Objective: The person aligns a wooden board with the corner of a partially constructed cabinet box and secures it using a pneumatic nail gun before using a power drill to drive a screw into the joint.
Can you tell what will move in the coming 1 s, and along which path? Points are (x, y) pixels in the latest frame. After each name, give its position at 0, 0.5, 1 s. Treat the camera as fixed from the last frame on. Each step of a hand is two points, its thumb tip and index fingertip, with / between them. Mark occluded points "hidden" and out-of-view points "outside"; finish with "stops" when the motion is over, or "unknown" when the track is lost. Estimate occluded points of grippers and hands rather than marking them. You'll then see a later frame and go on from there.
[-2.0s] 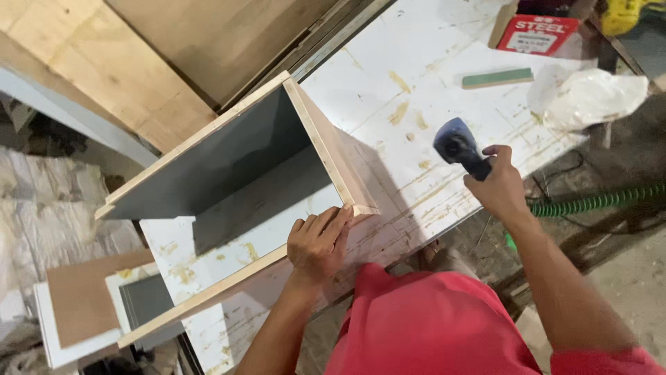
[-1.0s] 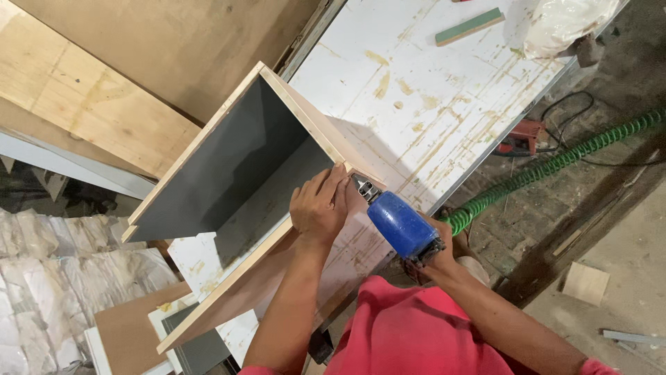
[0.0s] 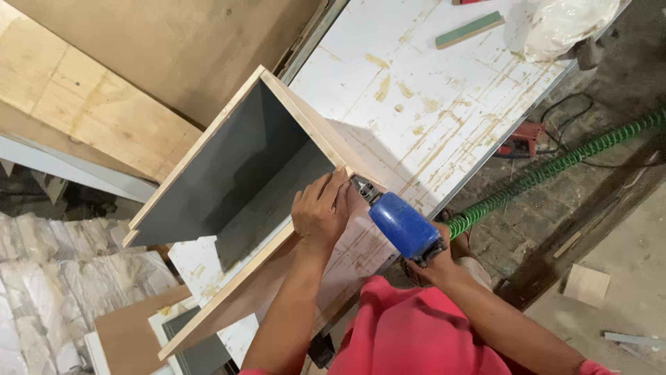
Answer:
right hand: (398, 239)/(407, 228) (393, 227)/(405, 228) (400, 216)/(409, 230)

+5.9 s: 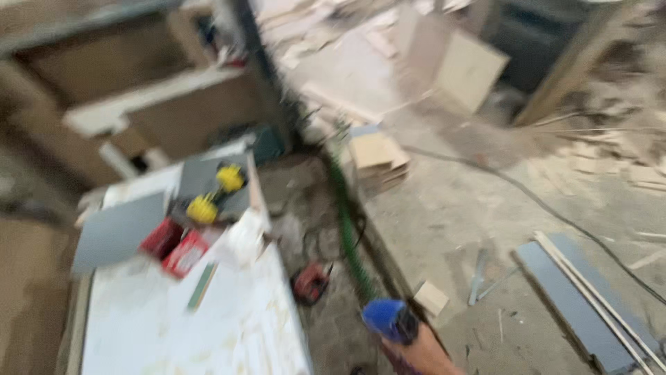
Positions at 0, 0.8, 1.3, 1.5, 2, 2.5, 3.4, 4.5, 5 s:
blue pneumatic nail gun: (390, 321) (301, 371) (285, 374) outside outside outside outside outside outside
right hand: (384, 336)/(390, 320) outside outside outside outside outside outside outside outside

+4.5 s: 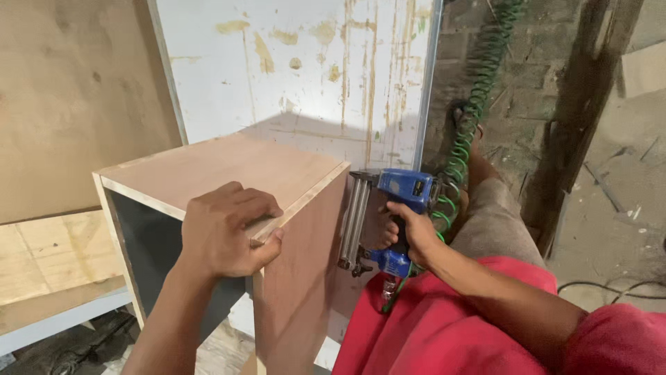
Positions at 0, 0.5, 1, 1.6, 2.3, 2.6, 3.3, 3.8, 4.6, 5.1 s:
blue pneumatic nail gun: (393, 214) (389, 212) (390, 211) (392, 222) (383, 237) (383, 238) (395, 235) (344, 116) (324, 69) (348, 46)
plywood cabinet box with gray interior: (224, 255) (219, 253) (219, 253) (223, 255) (220, 256) (221, 254) (221, 268) (200, 306) (208, 327) (211, 347)
left hand: (284, 241)/(273, 230) (283, 240)/(272, 230) (283, 239)/(272, 230) (286, 240)/(271, 229) (286, 240)/(272, 229) (285, 239)/(271, 229) (287, 237)/(271, 222) (288, 236)/(274, 221) (258, 356)/(263, 350) outside
right hand: (385, 205)/(394, 230) (383, 205)/(392, 232) (382, 204)/(389, 227) (381, 222)/(391, 239) (375, 247)/(367, 249) (379, 245)/(366, 246) (388, 229)/(394, 247) (376, 175)/(359, 136) (316, 91)/(299, 75) (236, 161)/(237, 150)

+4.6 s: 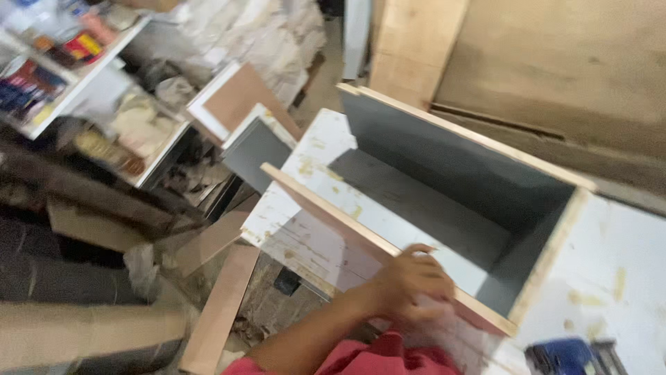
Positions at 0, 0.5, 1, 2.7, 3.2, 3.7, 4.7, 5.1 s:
blue pneumatic nail gun: (570, 358) outside stops
plywood cabinet box with gray interior: (432, 214) (414, 208) (404, 191) outside stops
left hand: (453, 313)/(449, 311) (281, 206)/(271, 198) (276, 181)/(273, 173) unknown
right hand: (552, 339)/(570, 331) (561, 304)/(565, 303) (523, 296)/(551, 290) outside outside outside outside outside

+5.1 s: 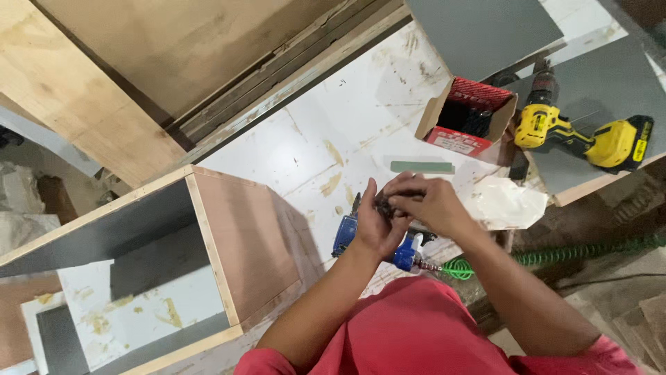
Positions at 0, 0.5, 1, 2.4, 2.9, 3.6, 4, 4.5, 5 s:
yellow cordless drill: (570, 132) (570, 132) (570, 132) (525, 257) outside outside outside outside outside
handful of black screws: (384, 205) (373, 216) (383, 229) hidden outside outside hidden hidden hidden
single black screw: hidden hidden hidden hidden (278, 357) (273, 371) outside outside (270, 339)
left hand: (372, 178)/(409, 173) (369, 203)/(382, 212) (386, 215)/(391, 224) (353, 312)/(362, 305) (278, 358)/(280, 365) (272, 367)/outside outside outside (273, 357)/(290, 353)
right hand: (390, 206)/(384, 195) (403, 207)/(399, 198) (386, 233)/(382, 211) (563, 269)/(527, 240) outside outside outside outside outside

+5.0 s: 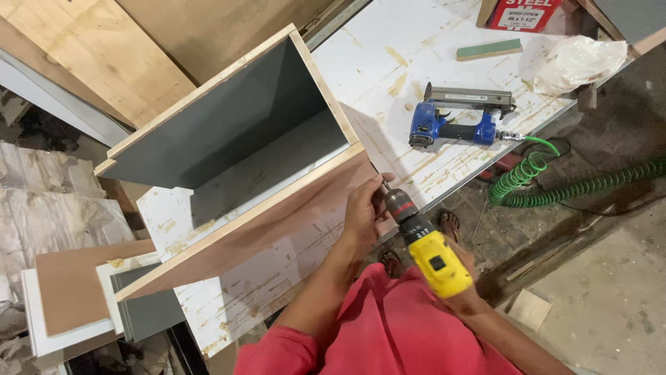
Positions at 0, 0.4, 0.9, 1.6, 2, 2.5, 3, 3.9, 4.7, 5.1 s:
yellow cordless drill: (434, 255) (421, 247) (421, 248) (419, 242) (415, 247) (419, 251) (424, 254) (404, 235) (396, 222) (423, 239)
single black screw: (375, 169) (366, 164) (365, 163) (363, 163) (361, 162) (366, 168) (369, 169) (363, 163) hidden hidden
left hand: (380, 183)/(394, 183) (371, 178)/(385, 178) (369, 177)/(382, 178) (333, 168)/(323, 196) (334, 84)/(308, 90) (330, 89)/(316, 97) (329, 88)/(316, 97) (330, 90)/(317, 100) (329, 90)/(317, 100) (315, 86)/(308, 101)
right hand: (441, 260)/(443, 249) (410, 263)/(415, 246) (407, 261)/(416, 246) (403, 259)/(410, 247) (402, 256)/(410, 247) (409, 267)/(416, 248) (415, 286)/(427, 253) (399, 250)/(399, 243) (389, 235)/(398, 225) (417, 256)/(422, 232)

